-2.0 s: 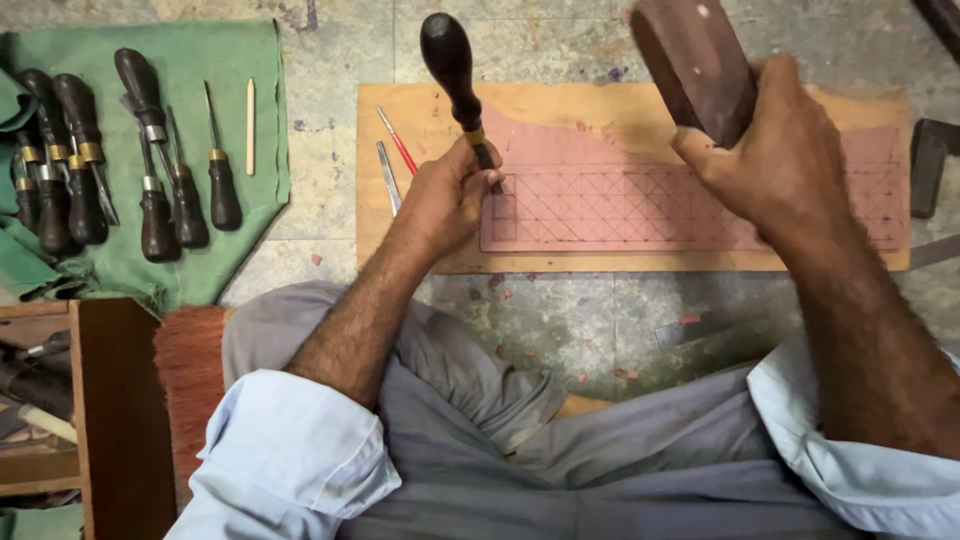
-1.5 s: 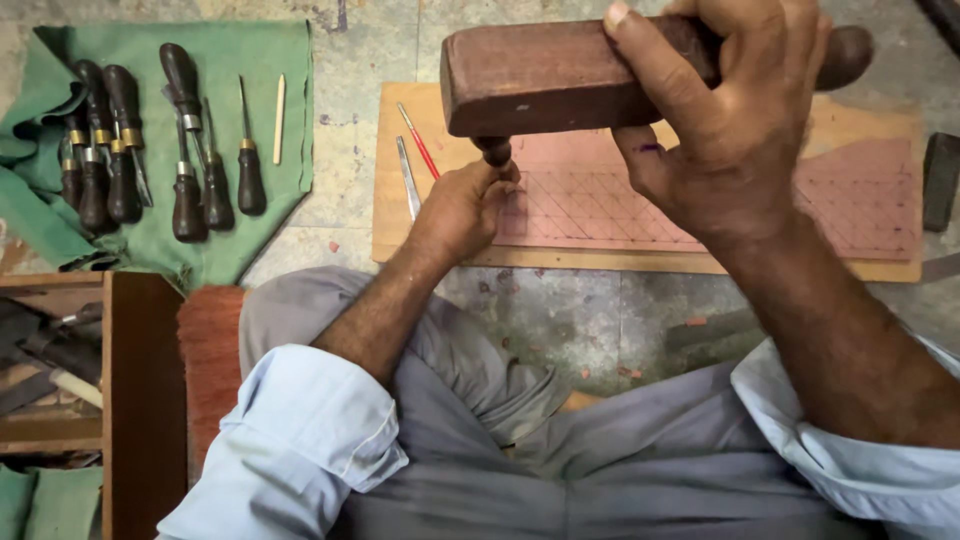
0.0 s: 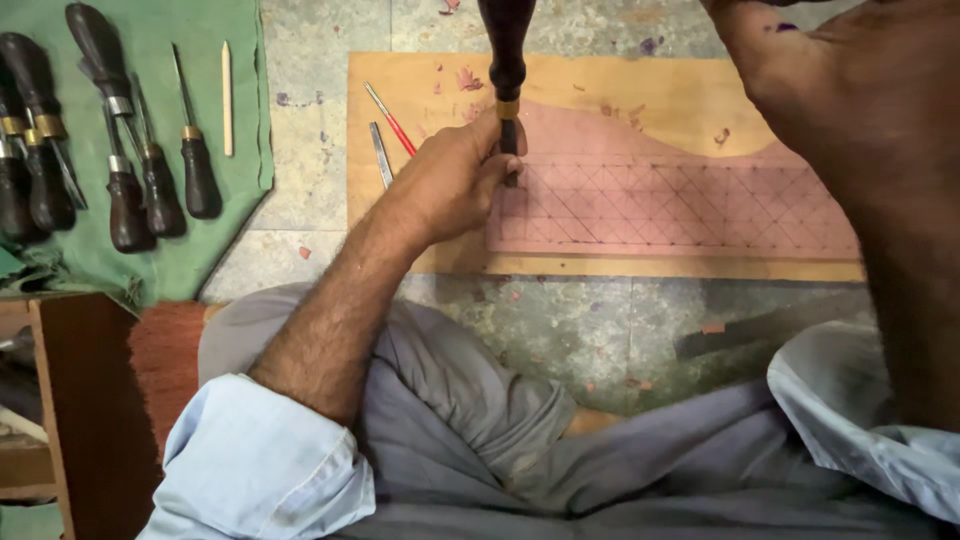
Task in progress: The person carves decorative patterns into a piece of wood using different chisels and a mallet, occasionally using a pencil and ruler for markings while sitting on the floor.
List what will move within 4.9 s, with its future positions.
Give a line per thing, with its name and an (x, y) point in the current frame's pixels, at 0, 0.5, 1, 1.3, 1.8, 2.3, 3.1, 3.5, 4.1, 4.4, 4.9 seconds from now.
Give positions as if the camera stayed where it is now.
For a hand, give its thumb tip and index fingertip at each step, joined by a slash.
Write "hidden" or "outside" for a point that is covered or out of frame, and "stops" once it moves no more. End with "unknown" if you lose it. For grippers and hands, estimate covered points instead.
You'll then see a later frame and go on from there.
flat chisel with dark handle and brass ferrule: (507, 90) (514, 91) (510, 87) (514, 93) (505, 98) (494, 114) (434, 145) (403, 145) (354, 146) (337, 87) (203, 65)
dark wooden mallet: hidden hidden hidden hidden hidden outside outside (649, 45) outside outside (688, 107)
left hand: (511, 161)/(511, 150) (509, 163)/(510, 144) (509, 162)/(510, 148) (509, 162)/(510, 146) (505, 166)/(506, 153) (506, 173)/(507, 163) (472, 182)/(477, 178) (479, 190)/(486, 184) (461, 188)/(461, 182) (442, 108)/(436, 109) (294, 43)/(297, 43)
right hand: (757, 19)/(758, 22) outside outside outside (734, 23)/outside (714, 20)/outside (749, 35)/outside (649, 77)/outside (723, 21)/outside (735, 59)/outside (683, 176)/(716, 96)

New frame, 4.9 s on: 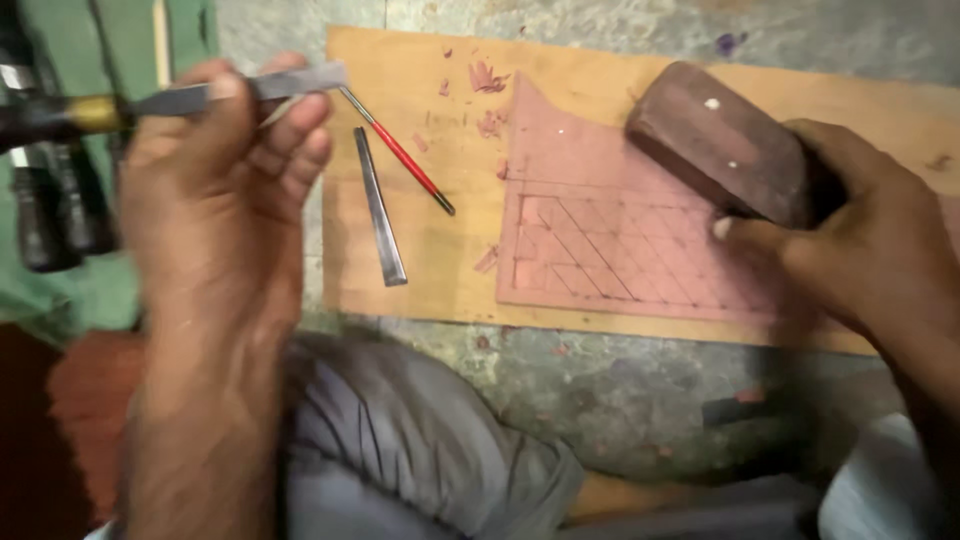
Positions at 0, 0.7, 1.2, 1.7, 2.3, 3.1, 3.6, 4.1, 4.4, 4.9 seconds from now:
flat chisel with dark handle and brass ferrule: (78, 116) (150, 115) (204, 217) (371, 257) (375, 255) (428, 265) (441, 266) (361, 256) (362, 258) (403, 255)
dark wooden mallet: (742, 153) (764, 178) (719, 151) (765, 192) (747, 311) (726, 372) (779, 282) (769, 268) (773, 265) (755, 313)
left hand: (216, 75)/(226, 65) (222, 124)/(228, 109) (394, 246)/(369, 222) (471, 276)/(445, 262) (470, 275)/(445, 258) (490, 283)/(478, 269) (506, 283)/(494, 274) (461, 272)/(442, 257) (463, 273)/(444, 256) (479, 273)/(462, 254)
right hand: (722, 239)/(780, 142) (734, 252)/(799, 208) (720, 238)/(787, 168) (748, 247)/(871, 136) (739, 335)/outside (769, 336)/(907, 409) (800, 287)/(902, 294) (785, 277)/outside (787, 277)/outside (766, 290)/(815, 327)

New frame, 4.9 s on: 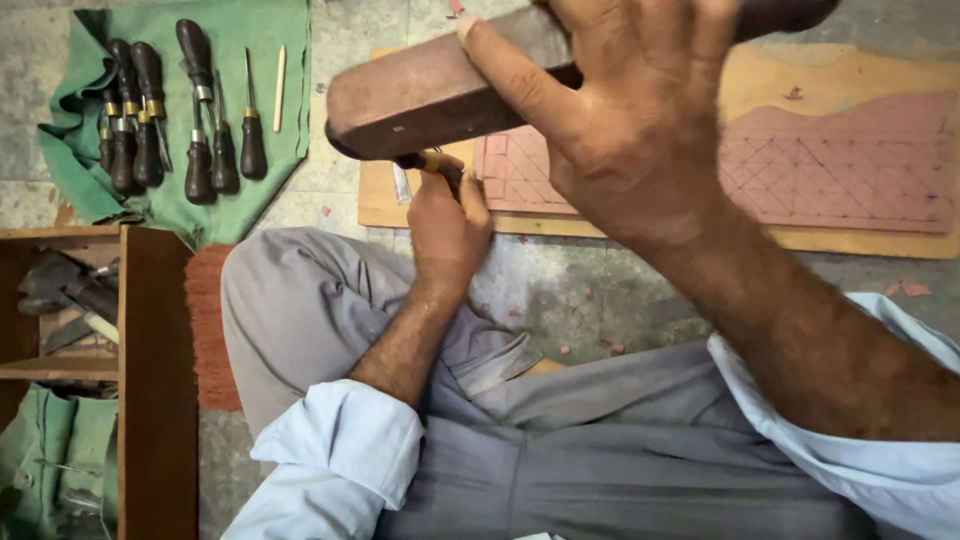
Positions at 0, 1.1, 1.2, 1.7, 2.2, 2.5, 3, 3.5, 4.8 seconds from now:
flat chisel with dark handle and brass ferrule: (415, 159) (443, 147) (388, 152) (391, 159) (433, 164) (435, 165) (433, 158) (395, 156) (429, 140)
dark wooden mallet: (533, 67) (543, 40) (554, 34) (549, 29) (523, 66) (525, 61) (490, 53) (530, 40) (546, 40)
right hand: (570, 84)/(511, 30) (592, 78)/outside (597, 82)/outside (598, 75)/outside (544, 72)/(511, 24) (555, 81)/(512, 14) (573, 84)/(529, 13) (594, 87)/outside (585, 60)/outside

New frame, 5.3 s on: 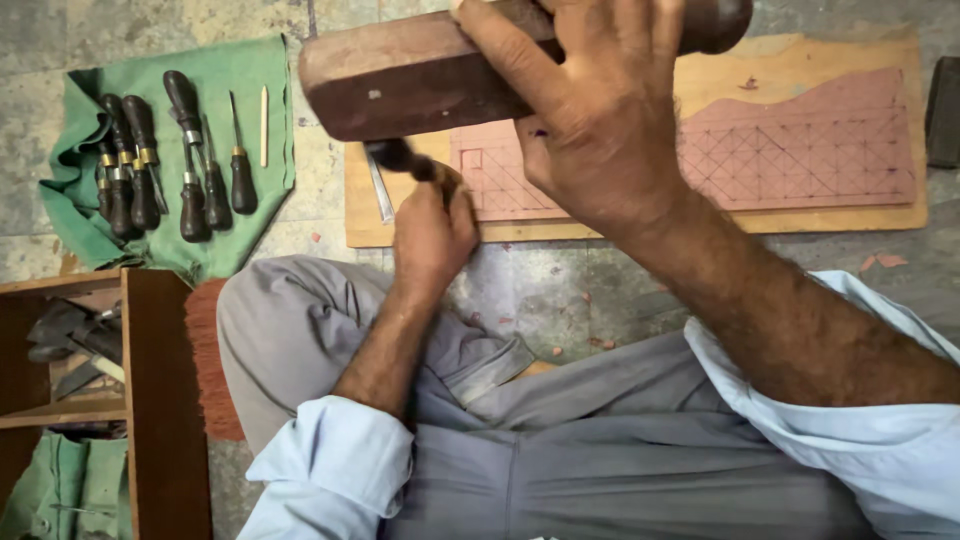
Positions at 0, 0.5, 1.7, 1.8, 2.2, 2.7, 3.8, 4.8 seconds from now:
flat chisel with dark handle and brass ferrule: (423, 168) (373, 176) (344, 170) (364, 161) (381, 138) (434, 92) (431, 100) (398, 149)
dark wooden mallet: (502, 63) (498, 52) (507, 53) (515, 52) (525, 52) (603, 29) (570, 51) (511, 54)
left hand: (458, 188)/(451, 183) (433, 192)/(424, 188) (427, 179)/(415, 177) (437, 180)/(428, 185) (444, 191)/(438, 178) (457, 178)/(458, 162) (456, 191)/(456, 175) (440, 194)/(440, 181)
right hand: (541, 89)/(477, 13) (546, 94)/outside (548, 90)/(522, 6) (551, 92)/(528, 9) (554, 91)/(536, 14) (559, 52)/(583, 38) (532, 87)/(557, 25) (516, 97)/(515, 30)

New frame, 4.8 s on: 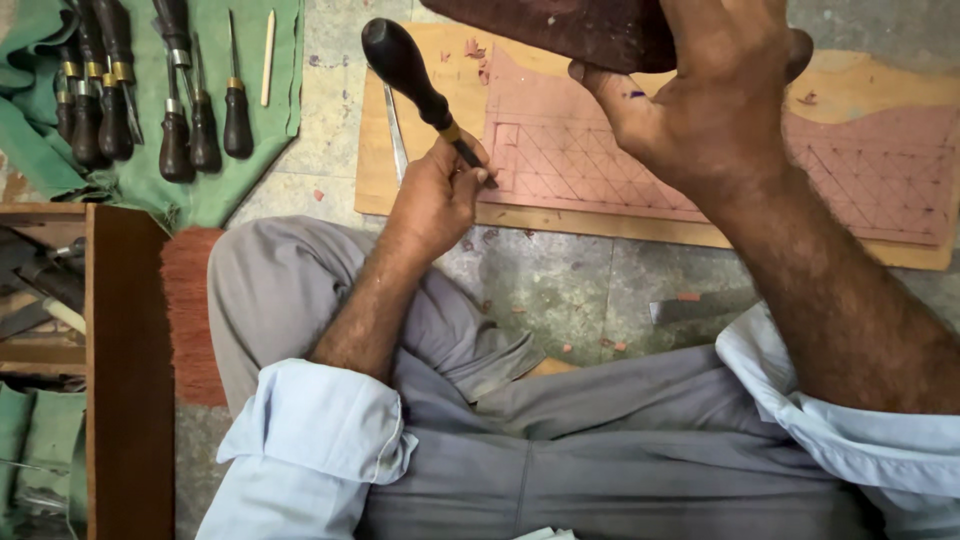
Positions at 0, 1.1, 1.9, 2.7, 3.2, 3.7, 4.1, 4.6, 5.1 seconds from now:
flat chisel with dark handle and brass ferrule: (439, 117) (464, 159) (399, 104) (624, 195) (626, 218) (635, 217) (634, 216) (634, 215) (628, 200)
dark wooden mallet: (615, 27) (553, 56) (647, 74) (678, 82) stops
left hand: (477, 171)/(479, 157) (486, 190)/(491, 181) (468, 151)/(462, 138) (482, 182)/(459, 163) (550, 202)/(572, 227) (558, 201)/(569, 245) (557, 202)/(568, 250) (556, 203)/(571, 244) (544, 190)/(568, 238)
right hand: (605, 76)/outside (614, 93)/(583, 21) (631, 126)/(661, 50) (598, 210)/(589, 182) (599, 226)/(571, 197) (607, 234)/(586, 207) (609, 237)/(585, 208) (606, 231)/(580, 209) (603, 215)/(567, 186)

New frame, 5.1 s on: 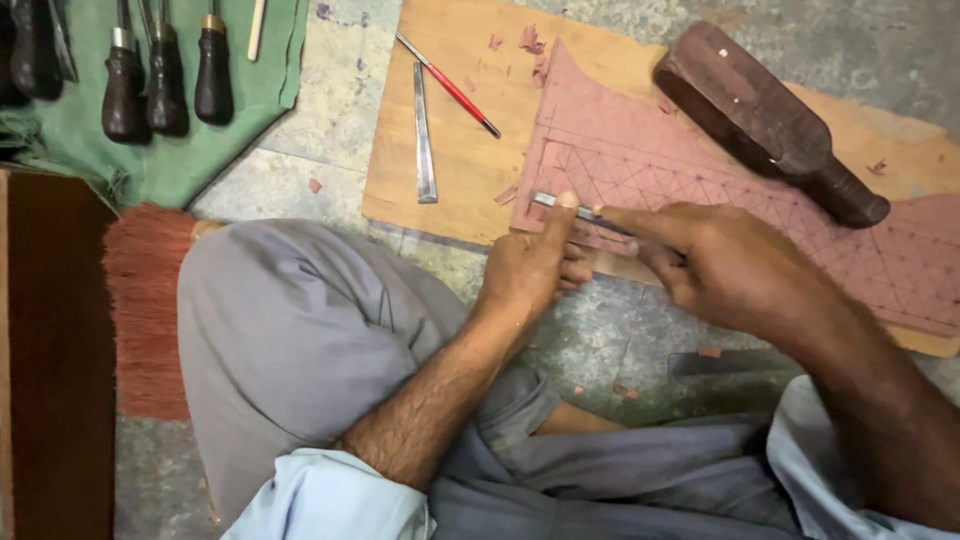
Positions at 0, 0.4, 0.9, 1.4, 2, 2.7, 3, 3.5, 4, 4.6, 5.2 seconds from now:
flat chisel with dark handle and brass ferrule: (667, 251) (672, 262) (664, 253) (657, 246) (655, 250) (674, 256) (670, 250) (667, 251) (617, 266) (616, 270) (675, 257)
left hand: (569, 210)/(579, 264) (581, 221)/(581, 264) (578, 220)/(580, 263) (575, 213)/(581, 263) (577, 217)/(582, 262) (587, 217)/(584, 261) (584, 215)/(588, 261) (588, 214)/(594, 267) (583, 218)/(596, 261) (581, 230)/(583, 266) (593, 280)/(583, 268)
right hand: (639, 266)/(601, 218) (638, 277)/(607, 231) (636, 269)/(600, 228) (642, 261)/(593, 220) (641, 262)/(595, 225) (646, 265)/(609, 224) (640, 259)/(605, 219) (647, 259)/(604, 217) (610, 266)/(581, 220) (610, 271)/(581, 234) (642, 271)/(624, 226)

